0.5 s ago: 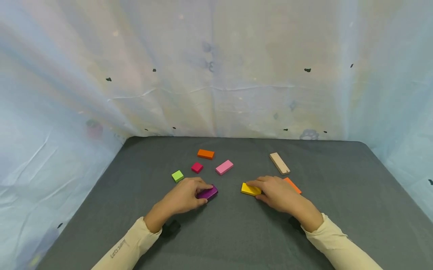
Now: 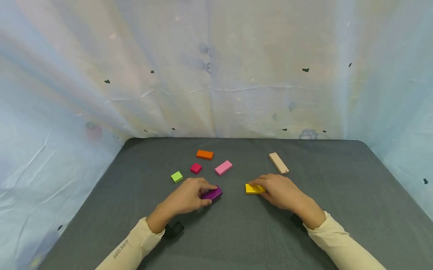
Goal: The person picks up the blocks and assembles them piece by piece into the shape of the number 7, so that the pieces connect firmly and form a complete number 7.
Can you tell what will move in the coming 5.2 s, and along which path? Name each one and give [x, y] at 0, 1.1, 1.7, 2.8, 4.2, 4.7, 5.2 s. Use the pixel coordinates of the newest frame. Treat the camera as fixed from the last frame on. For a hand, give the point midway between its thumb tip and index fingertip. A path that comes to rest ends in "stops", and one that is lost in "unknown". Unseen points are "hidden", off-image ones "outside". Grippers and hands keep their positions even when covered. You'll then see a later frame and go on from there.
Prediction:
purple rectangular block: [212, 194] [224, 202] [225, 203] [226, 205] stops
left hand: [212, 198] [223, 206] [221, 205] [222, 206] [225, 209] stops

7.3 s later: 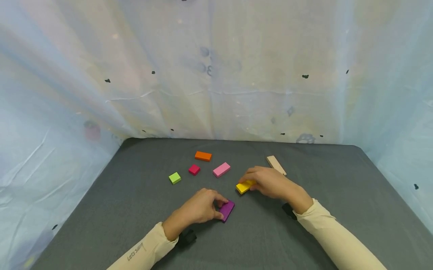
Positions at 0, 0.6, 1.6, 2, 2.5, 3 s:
yellow rectangular block: [245, 187] [241, 191] [234, 196] stops
right hand: [243, 187] [238, 191] [228, 201] [227, 204] [226, 204] [228, 199]

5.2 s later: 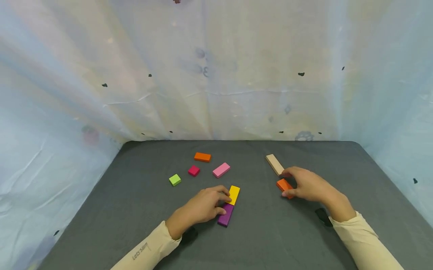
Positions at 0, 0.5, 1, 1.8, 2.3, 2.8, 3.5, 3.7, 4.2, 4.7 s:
orange rectangular block: [286, 187] [286, 185] [286, 185] [286, 184] [286, 183] [285, 183] [282, 181] [281, 181] [277, 176] [276, 173]
right hand: [280, 185] [281, 186] [279, 184] [280, 185] [280, 184] [279, 183] [276, 181] [277, 181] [272, 177] [271, 175]

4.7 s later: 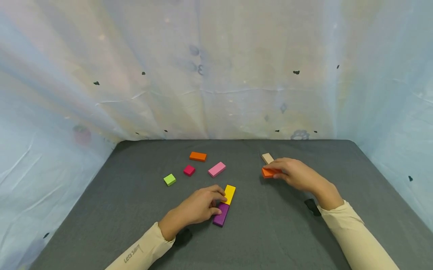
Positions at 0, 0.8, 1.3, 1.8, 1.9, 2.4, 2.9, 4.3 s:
orange rectangular block: [271, 173] [266, 171] [257, 171] [250, 174] [248, 175] [240, 178] [236, 181] [235, 181]
right hand: [267, 174] [262, 173] [252, 173] [246, 176] [244, 175] [237, 177] [232, 181] [231, 181]

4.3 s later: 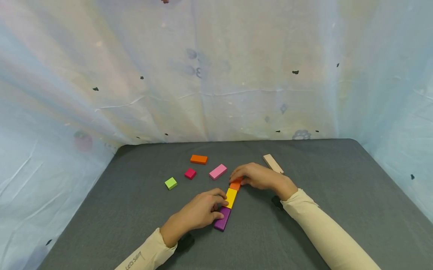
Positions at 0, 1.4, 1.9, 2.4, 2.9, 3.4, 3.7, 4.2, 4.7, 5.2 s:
pink rectangular block: [218, 172] [218, 172] [218, 172] [218, 172] [219, 174] [218, 178] [220, 176] [230, 170] [237, 167] [240, 166]

